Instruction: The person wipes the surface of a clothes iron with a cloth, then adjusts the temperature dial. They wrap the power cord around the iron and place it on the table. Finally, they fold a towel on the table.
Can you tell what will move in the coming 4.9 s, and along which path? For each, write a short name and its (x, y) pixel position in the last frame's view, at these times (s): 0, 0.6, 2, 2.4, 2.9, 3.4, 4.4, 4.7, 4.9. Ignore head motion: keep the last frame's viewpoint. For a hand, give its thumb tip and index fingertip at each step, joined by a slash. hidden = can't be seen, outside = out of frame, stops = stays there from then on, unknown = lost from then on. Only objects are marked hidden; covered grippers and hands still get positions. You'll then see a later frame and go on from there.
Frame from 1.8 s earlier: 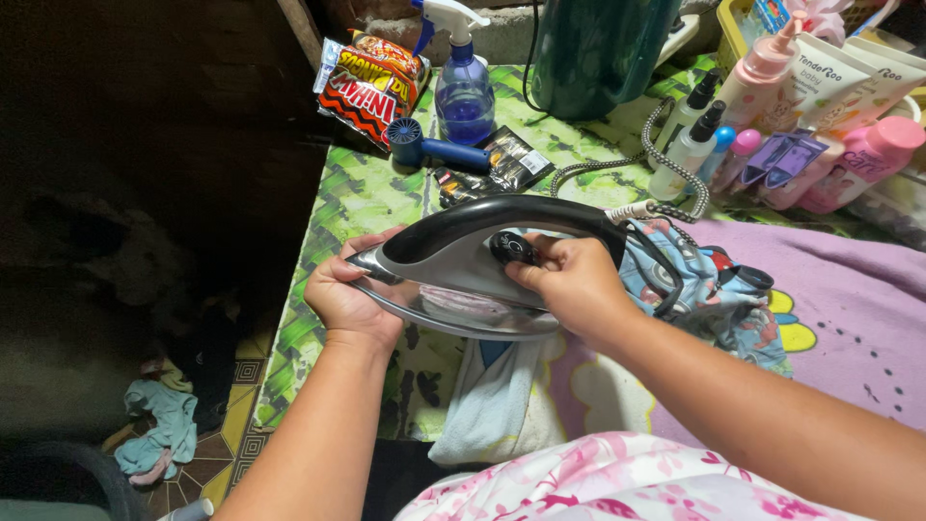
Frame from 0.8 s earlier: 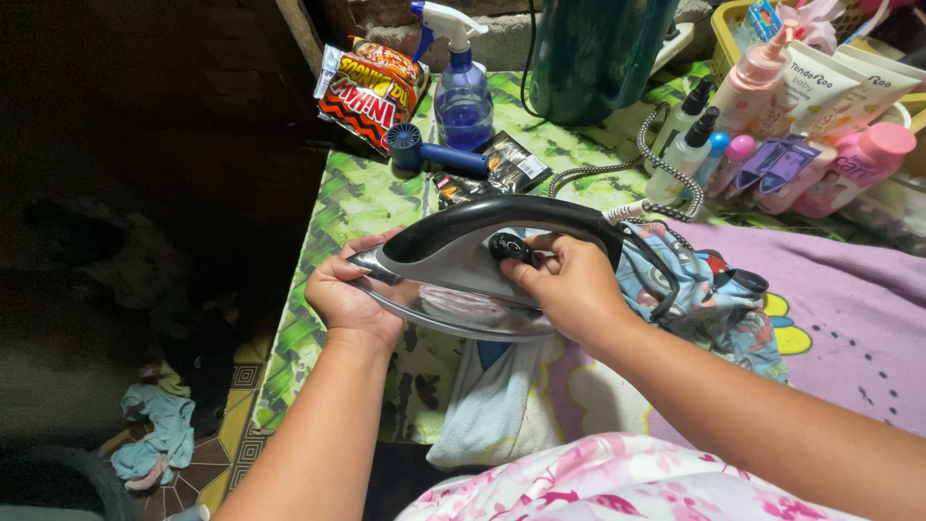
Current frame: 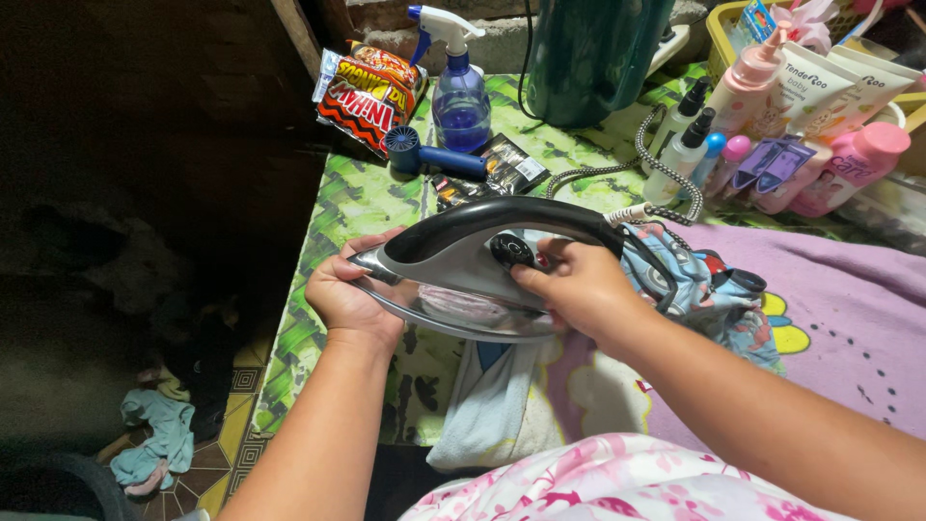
black and grey clothes iron: (480, 269) (481, 268) (552, 246) (569, 234) (587, 228) (586, 263) (615, 237) (596, 235) (603, 234)
blue patterned cloth: (702, 300) (702, 300) (683, 330) (706, 332) (830, 247) (621, 197) (669, 202) (708, 183) (758, 197)
left hand: (348, 264)/(375, 236) (352, 262)/(380, 233) (444, 140)/(454, 138) (461, 107)/(474, 115) (494, 94)/(511, 105) (528, 102)/(540, 119) (568, 123)/(574, 139) (534, 127)/(539, 140) (525, 113)/(535, 131)
right hand: (518, 275)/(531, 251) (512, 268)/(531, 260) (663, 327)/(688, 295) (701, 283)/(697, 292) outside/(855, 111) (608, 128)/(593, 118) (694, 62)/(683, 92) (747, 72)/(720, 93) (792, 69)/(760, 81)

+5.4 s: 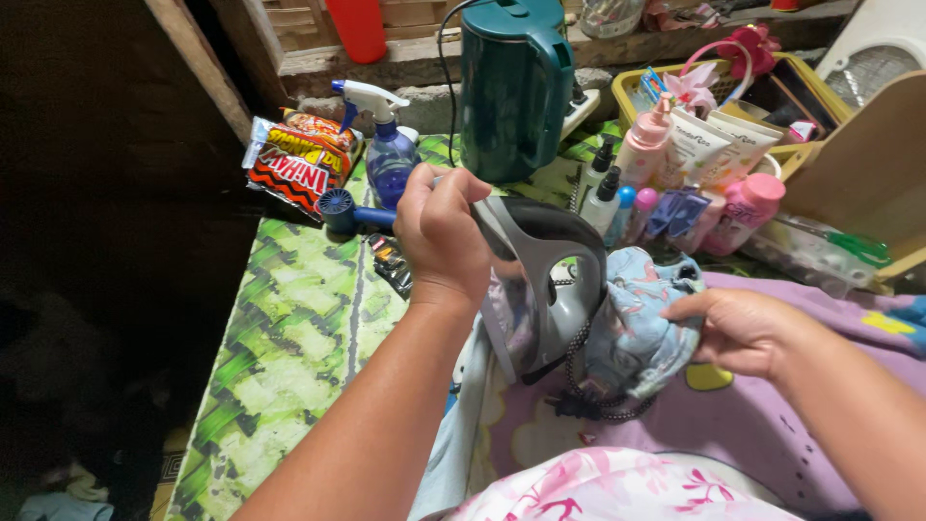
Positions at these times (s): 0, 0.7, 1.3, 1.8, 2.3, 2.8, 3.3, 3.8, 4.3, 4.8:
black and grey clothes iron: (535, 287) (526, 313) (529, 305) (536, 287) (538, 290) (532, 292) (538, 283) (530, 279) (513, 292) (418, 307)
blue patterned cloth: (644, 318) (564, 222) (556, 269) (588, 282) (582, 272) (561, 268) (579, 304) (543, 245) (585, 317) (724, 258)
left hand: (461, 176)/(472, 194) (478, 181)/(483, 196) (495, 178)/(499, 195) (481, 194)/(491, 203) (482, 193)/(492, 205) (481, 196)/(489, 207) (477, 198)/(490, 206) (477, 202)/(490, 207) (427, 212)/(442, 224) (275, 249)/(305, 239)
right hand: (667, 305)/(649, 299) (559, 211)/(542, 191) (536, 189)/(532, 175) (579, 216)/(561, 224) (529, 184)/(518, 168) (542, 191)/(543, 215) (593, 222)/(571, 232) (573, 209)/(561, 217) (588, 237)/(565, 245) (781, 147)/(773, 186)

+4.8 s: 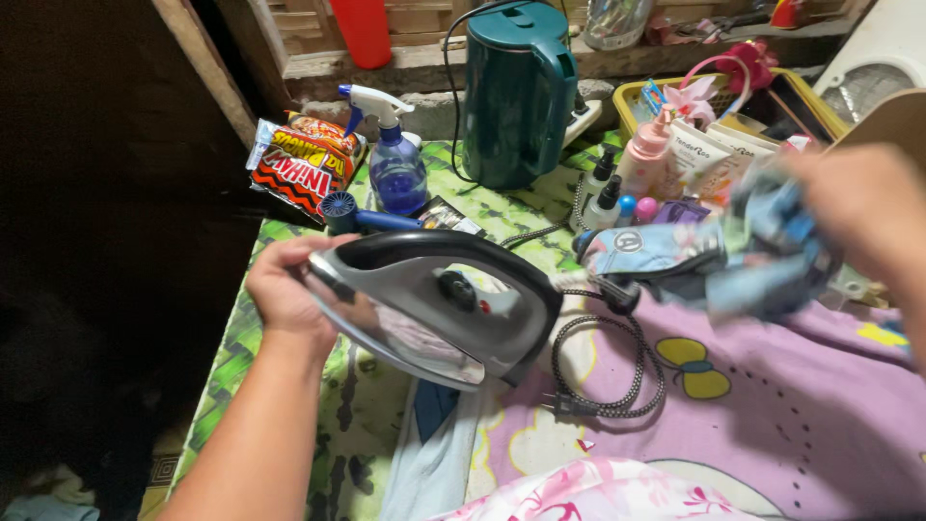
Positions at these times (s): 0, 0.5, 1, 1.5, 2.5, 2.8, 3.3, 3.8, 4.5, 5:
black and grey clothes iron: (431, 307) (421, 346) (414, 353) (416, 351) (447, 399) stops
blue patterned cloth: (731, 258) (766, 393) stops
braided power cord with plug: (605, 355) (605, 355) (605, 355) (605, 355) (582, 329) (585, 294) (536, 293) (552, 258) (571, 243) (599, 275)
left hand: (296, 247)/(324, 238) (295, 314)/(299, 326) (303, 337)/(305, 346) (303, 345)/(316, 344) (561, 306)/(530, 287) (528, 227)/(518, 244) (437, 165)/(454, 182) (414, 206)/(439, 214) (519, 227)/(500, 236) (523, 212)/(491, 213)
right hand: (789, 157)/(781, 196) (692, 330)/(708, 259) (587, 291)/(575, 236) (596, 340)/(603, 329) (583, 305)/(590, 229) (590, 313)/(589, 276) (621, 362)/(625, 362) (634, 98)/(622, 125) outside/(683, 5) (690, 79)/(682, 89)

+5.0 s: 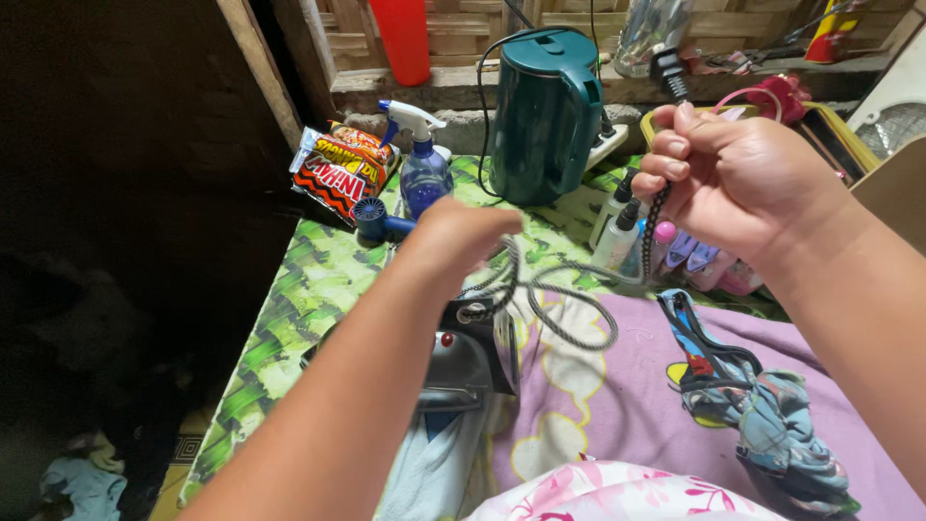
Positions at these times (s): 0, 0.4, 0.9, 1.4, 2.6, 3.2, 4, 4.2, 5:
braided power cord with plug: (579, 282) (646, 237) (584, 240) (690, 116) (733, 230) (695, 205) (746, 237) (719, 235) (692, 256)
left hand: (520, 224)/(492, 223) (675, 274)/(653, 282) (631, 106)/(630, 171) (653, 183)/(658, 224) (631, 293)/(616, 258) (444, 188)/(455, 190) (656, 203)/(682, 191) (691, 170)/(691, 194) (646, 169)/(648, 215)
right hand: (674, 111)/(666, 119) (703, 104)/(672, 119) (664, 190)/(672, 146) (810, 73)/(794, 101) (831, 105)/(844, 133) outside (847, 201)/(816, 169) (756, 239)/(731, 210) (767, 190)/(703, 181)

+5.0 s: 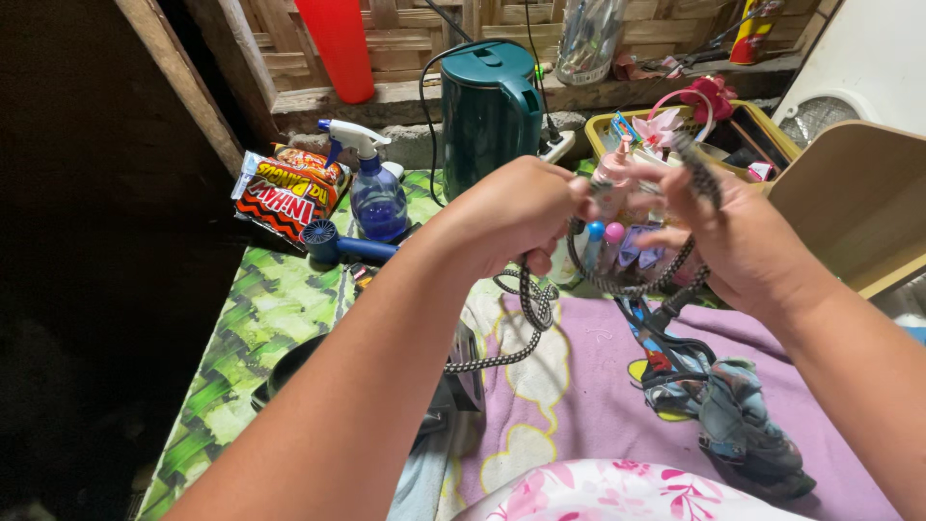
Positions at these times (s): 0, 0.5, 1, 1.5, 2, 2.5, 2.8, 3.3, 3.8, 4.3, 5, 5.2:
braided power cord with plug: (637, 260) (613, 253) (597, 243) (623, 265) (673, 207) (717, 163) (691, 182) (673, 195) (675, 221) (677, 200) (647, 209) (640, 193)
left hand: (585, 180)/(591, 224) (625, 182)/(617, 216) (578, 205)/(549, 224) (587, 212)/(579, 216) (617, 197)/(626, 229) (560, 317)/(581, 276) (522, 246)/(530, 243) (328, 263)/(336, 258) (316, 279)/(325, 272) (403, 245)/(398, 254) (573, 70)/(603, 87) (559, 58)/(593, 73)
right hand: (692, 196)/(639, 189) (612, 229)/(604, 224) (622, 272)/(619, 259) (611, 299)/(616, 268) (690, 162)/(699, 178) (897, 32)/(874, 88) (796, 107)/(812, 144) (887, 147)/(882, 178) (903, 131)/(901, 165) (741, 121)/(754, 155) (665, 137)/(656, 166) (630, 137)/(612, 167)

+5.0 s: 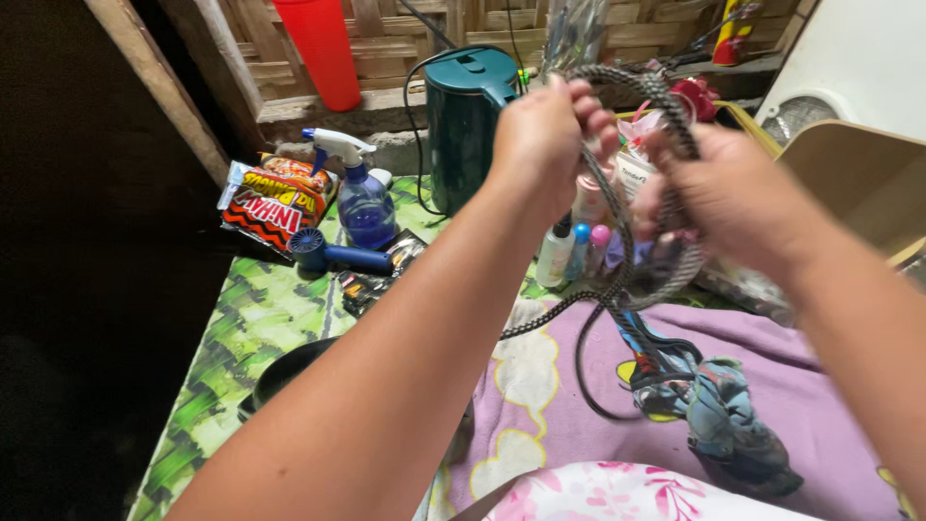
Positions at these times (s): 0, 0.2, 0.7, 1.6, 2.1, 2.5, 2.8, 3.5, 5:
black and grey clothes iron: (297, 376) (297, 376) (297, 376) (297, 376) (297, 376) (297, 376) (297, 376) (297, 376) (340, 390)
braided power cord with plug: (637, 210) (629, 194) (700, 178) (673, 204) (664, 210) (768, 216) (736, 252) (695, 220) (423, 275)
left hand: (561, 73)/(592, 90) (547, 62)/(582, 77) (639, 231)/(632, 244) (626, 193)/(623, 191) (641, 193)/(649, 205) (539, 226)/(515, 247) (552, 265)/(553, 257) (569, 204)/(538, 231) (408, 379)/(393, 379)
right hand: (652, 139)/(644, 167) (617, 139)/(600, 168) (690, 90)/(703, 141) (671, 152)/(654, 198) (647, 201)/(635, 209) (740, 225)/(741, 226) (726, 276)/(712, 255) (674, 215)/(678, 221) (447, 289)/(462, 273)

